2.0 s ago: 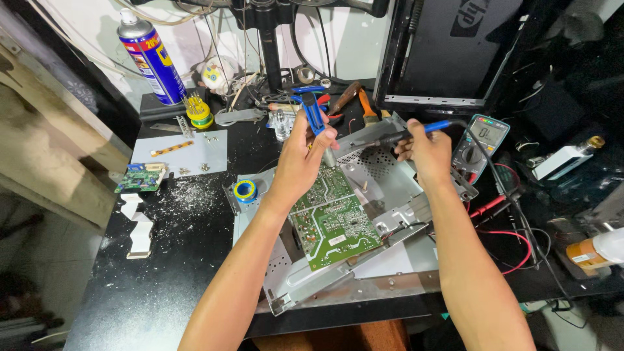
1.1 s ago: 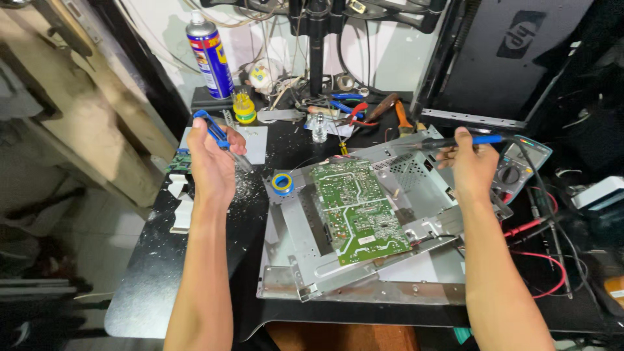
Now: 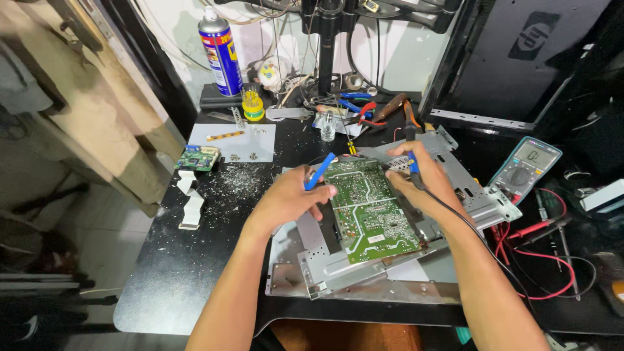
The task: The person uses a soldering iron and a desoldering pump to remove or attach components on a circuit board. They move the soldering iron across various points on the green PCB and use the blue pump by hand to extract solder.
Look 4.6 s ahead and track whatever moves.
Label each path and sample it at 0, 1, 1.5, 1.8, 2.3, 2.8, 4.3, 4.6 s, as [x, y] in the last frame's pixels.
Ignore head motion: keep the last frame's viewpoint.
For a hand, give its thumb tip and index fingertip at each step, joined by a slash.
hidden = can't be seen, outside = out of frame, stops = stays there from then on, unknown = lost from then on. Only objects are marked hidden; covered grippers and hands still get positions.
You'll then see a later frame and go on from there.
green circuit board: [371, 209] [370, 167] [371, 168] [369, 169] [365, 168] [357, 165] [388, 164] [381, 211]
blue-handled soldering iron: [410, 156] [455, 142] [452, 140] [449, 138] [449, 138] [459, 132] [449, 129] [424, 140]
blue and silver desoldering pump: [312, 182] [315, 166] [316, 168] [316, 167] [316, 168] [307, 166] [256, 161] [308, 178]
left hand: [333, 188]/[323, 186] [340, 170]/[330, 153] [341, 170]/[331, 156] [341, 171]/[330, 158] [338, 169]/[328, 152] [330, 166]/[320, 152] [276, 144]/[283, 146] [330, 171]/[337, 171]
right hand: [389, 173]/[399, 153] [406, 156]/[439, 142] [406, 157]/[437, 141] [404, 157]/[433, 142] [435, 140]/[434, 130] [464, 136]/[455, 118] [442, 136]/[452, 120] [413, 159]/[422, 138]

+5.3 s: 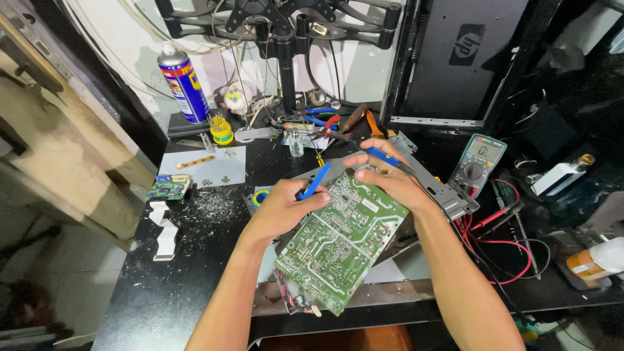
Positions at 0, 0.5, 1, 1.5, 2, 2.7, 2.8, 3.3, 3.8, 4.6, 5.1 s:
green circuit board: [340, 241] [338, 194] [333, 199] [329, 202] stops
blue-handled soldering iron: [364, 147] [387, 140] [375, 149] [385, 145] [384, 156] [380, 187] [381, 188] [377, 191] stops
blue and silver desoldering pump: [306, 193] [282, 186] [285, 186] [277, 182] [225, 176] [254, 179] [256, 180] [264, 184] [265, 185] [268, 189] [269, 189]
left hand: [328, 201]/[326, 200] [303, 177]/[305, 179] [301, 184]/[295, 189] [292, 180]/[282, 190] [202, 156]/[226, 146] [245, 169]/[249, 160] [247, 170]/[250, 162] [259, 174]/[260, 169] [260, 175]/[260, 169] [262, 179]/[262, 171] [264, 180]/[264, 170]
right hand: [360, 174]/[362, 144] [376, 157]/[386, 136] [365, 163]/[367, 147] [385, 145]/[376, 132] [387, 157]/[382, 151] [381, 181]/[377, 182] [380, 182]/[375, 183] [373, 186]/[369, 189] stops

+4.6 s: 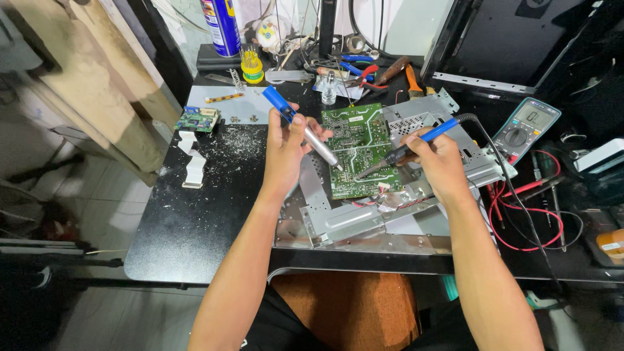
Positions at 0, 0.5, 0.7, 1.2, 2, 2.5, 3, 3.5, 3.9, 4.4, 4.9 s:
blue-handled soldering iron: [413, 145] [410, 144] [410, 143] [409, 142] [408, 143] [409, 143] [427, 135] [421, 135] [420, 139] [409, 145] [410, 145]
blue and silver desoldering pump: [302, 128] [304, 128] [306, 128] [309, 130] [310, 135] [319, 141] [280, 127] [226, 131] [204, 132] [207, 123] [264, 120]
left hand: [299, 116]/[297, 109] [302, 116]/[300, 108] [305, 118]/[303, 110] [307, 121]/[306, 113] [310, 126]/[306, 118] [328, 142]/[318, 127] [278, 113]/[277, 96] [155, 125]/[213, 135] [171, 124]/[197, 132] [197, 113]/[197, 110] [247, 110]/[251, 103]
right hand: [411, 139]/[405, 142] [408, 136]/[405, 140] [408, 135]/[405, 140] [407, 135]/[403, 139] [405, 136]/[401, 139] [408, 136]/[402, 138] [435, 123]/[427, 126] [428, 124]/[420, 130] [424, 128]/[417, 131] [412, 135]/[408, 136] [410, 136]/[407, 137]

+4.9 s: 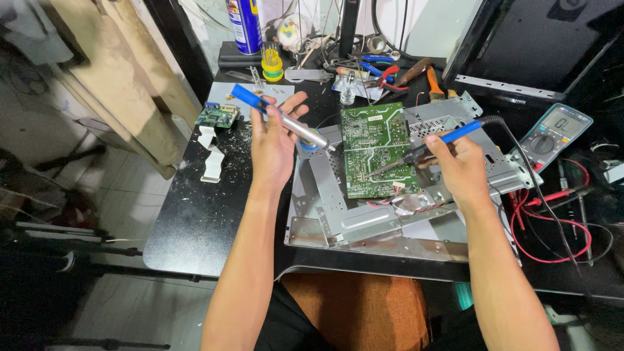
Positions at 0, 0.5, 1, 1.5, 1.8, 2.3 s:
blue and silver desoldering pump: [283, 118] [311, 125] [313, 128] [317, 129] [318, 130] [322, 133]
left hand: [267, 108]/[272, 100] [303, 118]/[306, 109] [307, 120]/[310, 114] [310, 122]/[314, 115] [312, 123]/[315, 116] [319, 126]/[321, 121]

